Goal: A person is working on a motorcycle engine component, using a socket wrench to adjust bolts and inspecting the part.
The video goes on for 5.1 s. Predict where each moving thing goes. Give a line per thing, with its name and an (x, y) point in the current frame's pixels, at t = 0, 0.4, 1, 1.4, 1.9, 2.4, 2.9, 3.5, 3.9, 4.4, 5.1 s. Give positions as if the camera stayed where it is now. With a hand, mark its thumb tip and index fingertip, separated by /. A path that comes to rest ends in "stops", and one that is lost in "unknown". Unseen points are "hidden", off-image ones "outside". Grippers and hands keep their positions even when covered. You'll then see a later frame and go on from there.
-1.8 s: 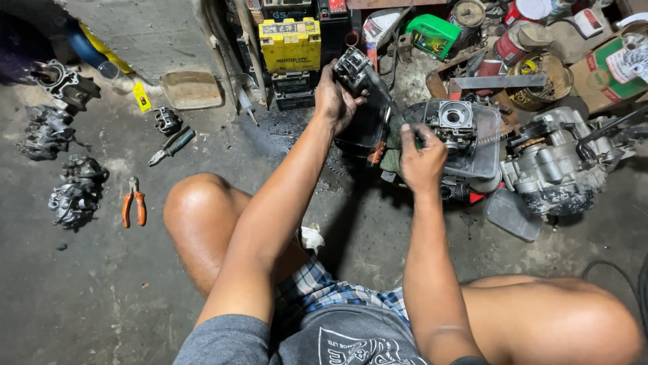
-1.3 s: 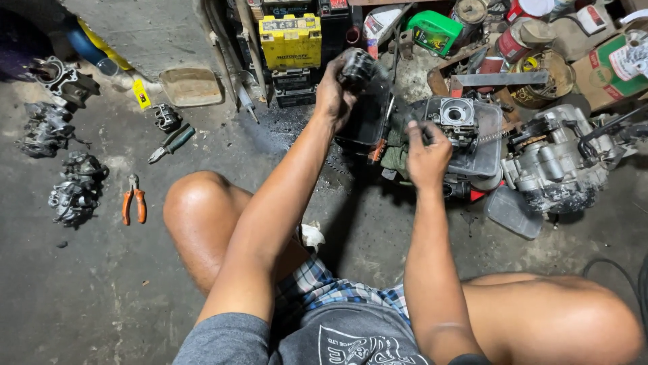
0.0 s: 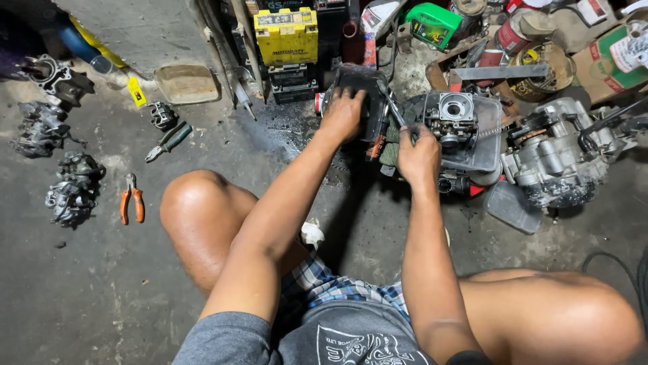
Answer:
square metal carburetor float bowl: (352, 99) (359, 103) (362, 78) (365, 78) (363, 80) (366, 84) (360, 90) (360, 84) (361, 89) (366, 95) (365, 73)
green-handled cleaning brush: (397, 113) (395, 112) (404, 100) (402, 103) (397, 107) (402, 114) (397, 114) (393, 111) (391, 113) (395, 112) (402, 113)
left hand: (355, 109)/(362, 94) (363, 120)/(353, 85) (371, 76)/(361, 67) (369, 100)/(361, 62) (368, 100)/(361, 60) (368, 105)/(362, 63) (363, 108)/(356, 80) (365, 103)/(356, 71) (368, 105)/(355, 76) (370, 115)/(358, 87) (364, 97)/(356, 55)
right hand: (405, 132)/(403, 133) (405, 132)/(403, 133) (413, 123)/(408, 126) (412, 125)/(410, 127) (408, 129)/(413, 126) (407, 130)/(409, 132) (407, 133)/(407, 129) (405, 133)/(404, 128) (402, 134)/(401, 132) (403, 133)/(402, 130) (413, 132)/(415, 127)

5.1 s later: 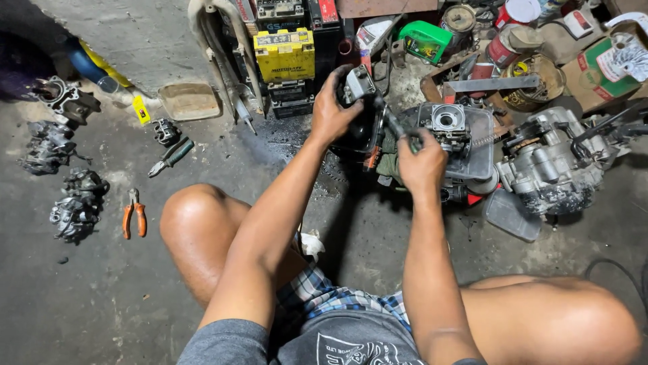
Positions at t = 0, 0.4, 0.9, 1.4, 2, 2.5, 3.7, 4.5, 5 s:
square metal carburetor float bowl: (358, 84) (359, 90) (359, 88) (357, 86) (348, 81) (354, 83) (361, 87) (361, 91) (368, 96)
green-handled cleaning brush: (395, 122) (388, 108) (388, 109) (387, 111) (382, 107) (390, 106) (390, 108) (390, 109) (403, 101)
left hand: (359, 107)/(349, 68) (365, 109)/(352, 71) (364, 107)/(351, 69) (364, 106)/(350, 69) (358, 99)/(338, 63) (363, 105)/(346, 65) (370, 105)/(356, 70) (370, 109)/(357, 72) (371, 114)/(365, 78)

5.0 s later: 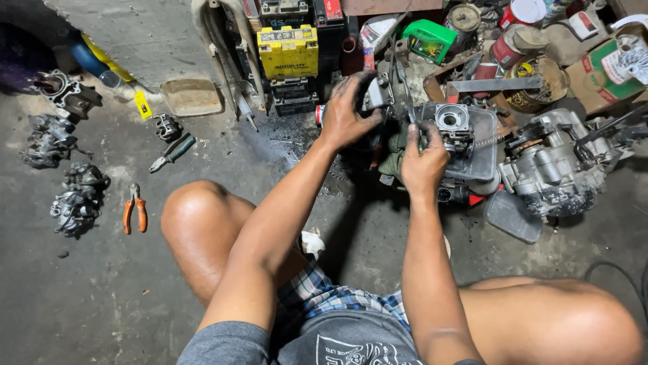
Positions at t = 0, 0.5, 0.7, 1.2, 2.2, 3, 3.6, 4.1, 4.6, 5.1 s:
square metal carburetor float bowl: (374, 95) (355, 113) (354, 112) (361, 84) (350, 72) (348, 72) (346, 73) (365, 81) (456, 105) (528, 131)
green-handled cleaning brush: (409, 101) (412, 101) (410, 101) (397, 111) (392, 111) (383, 123) (372, 130) (376, 154) (406, 168) (406, 168)
carburetor body with round opening: (453, 125) (453, 125) (453, 125) (453, 125) (453, 125) (453, 125) (453, 125) (453, 125) (466, 126) (479, 128)
left hand: (376, 114)/(371, 77) (357, 131)/(356, 90) (353, 132)/(356, 89) (359, 106)/(352, 62) (352, 94)/(332, 54) (323, 69)/(337, 67) (328, 62)/(340, 64) (348, 66)/(353, 73) (442, 94)/(436, 96) (480, 117)/(475, 89)
right hand: (415, 130)/(412, 124) (415, 127)/(418, 123) (413, 127)/(416, 124) (406, 133)/(407, 129) (405, 134)/(409, 130) (393, 140)/(398, 137) (389, 145)/(389, 133) (384, 141)/(394, 139) (428, 134)/(482, 98) (496, 139)/(552, 127)

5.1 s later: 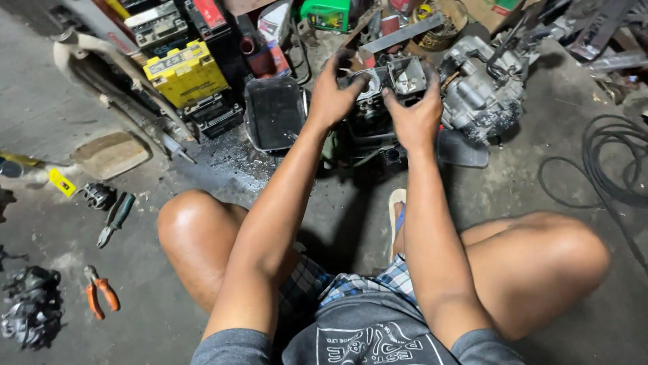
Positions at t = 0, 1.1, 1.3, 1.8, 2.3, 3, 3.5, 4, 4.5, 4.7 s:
square metal carburetor float bowl: (408, 77) (421, 91) (422, 91) (337, 120) (329, 136) (334, 142) stops
carburetor body with round opening: (367, 89) (368, 82) (356, 68) (318, 66) (320, 82) (325, 90) (325, 89) (318, 87) stops
left hand: (365, 79)/(351, 56) (370, 106)/(349, 59) (364, 88)/(339, 50) (326, 90)/(298, 50) (326, 104)/(298, 64) (325, 118)/(309, 64) (332, 115)/(306, 60) (337, 78)/(298, 42) (326, 74)/(294, 44) (325, 74)/(294, 44)
right hand: (387, 94)/(425, 66) (402, 106)/(435, 83) (402, 103)/(435, 84) (322, 138)/(346, 112) (316, 145)/(335, 128) (321, 148)/(335, 132) (319, 147)/(335, 131) (388, 108)/(394, 101) (380, 117)/(397, 107) (381, 114)/(389, 107)

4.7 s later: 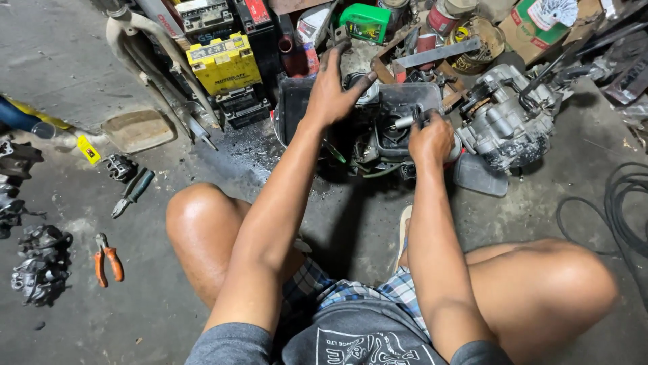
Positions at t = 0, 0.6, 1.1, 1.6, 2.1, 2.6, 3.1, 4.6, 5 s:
green-handled cleaning brush: (332, 150) (332, 150) (332, 150) (320, 135) (324, 122) (327, 121) (326, 108) (320, 101) (319, 100)
carburetor slide with diaphragm and spring: (415, 119) (423, 80) (362, 68) (288, 85) (301, 98) (307, 105) (311, 96) (302, 82) (297, 81)
left hand: (372, 77)/(346, 44) (390, 99)/(380, 60) (357, 94)/(353, 76) (298, 97)/(287, 95) (304, 108)/(297, 105) (300, 119)/(294, 112) (310, 112)/(298, 104) (291, 85)/(301, 95) (287, 81)/(300, 96)
right hand: (416, 125)/(425, 119) (434, 90)/(439, 80) (368, 80)/(377, 70) (322, 146)/(332, 120) (333, 133)/(341, 129) (341, 132)/(347, 132) (339, 121)/(340, 114) stops

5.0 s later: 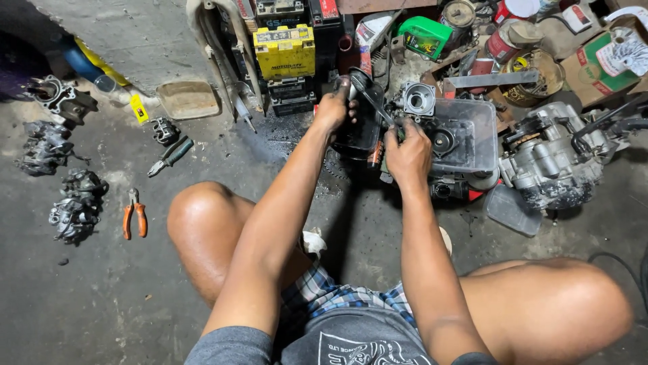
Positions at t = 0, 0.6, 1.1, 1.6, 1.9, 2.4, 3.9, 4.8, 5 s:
green-handled cleaning brush: (377, 106) (380, 108) (375, 106) (376, 108) (417, 88) (407, 66) (370, 122) (373, 111) (385, 110)
carburetor slide with diaphragm and spring: (354, 82) (363, 84) (354, 78) (352, 74) (365, 76) (373, 87) (334, 62) (321, 67) (321, 65)
left hand: (345, 81)/(354, 98) (354, 86)/(361, 94) (340, 79)/(351, 88) (343, 82)/(347, 84) (360, 90)/(360, 74) (366, 101)/(367, 83) (340, 84)/(325, 60) (330, 63)/(336, 64) (323, 63)/(332, 70)
right hand: (395, 131)/(395, 125) (395, 129)/(394, 122) (396, 130)/(395, 124) (395, 130)/(394, 125) (402, 114)/(405, 116) (382, 95)/(397, 98) (380, 135)/(388, 129) (386, 129)/(388, 124) (392, 128)/(395, 125)

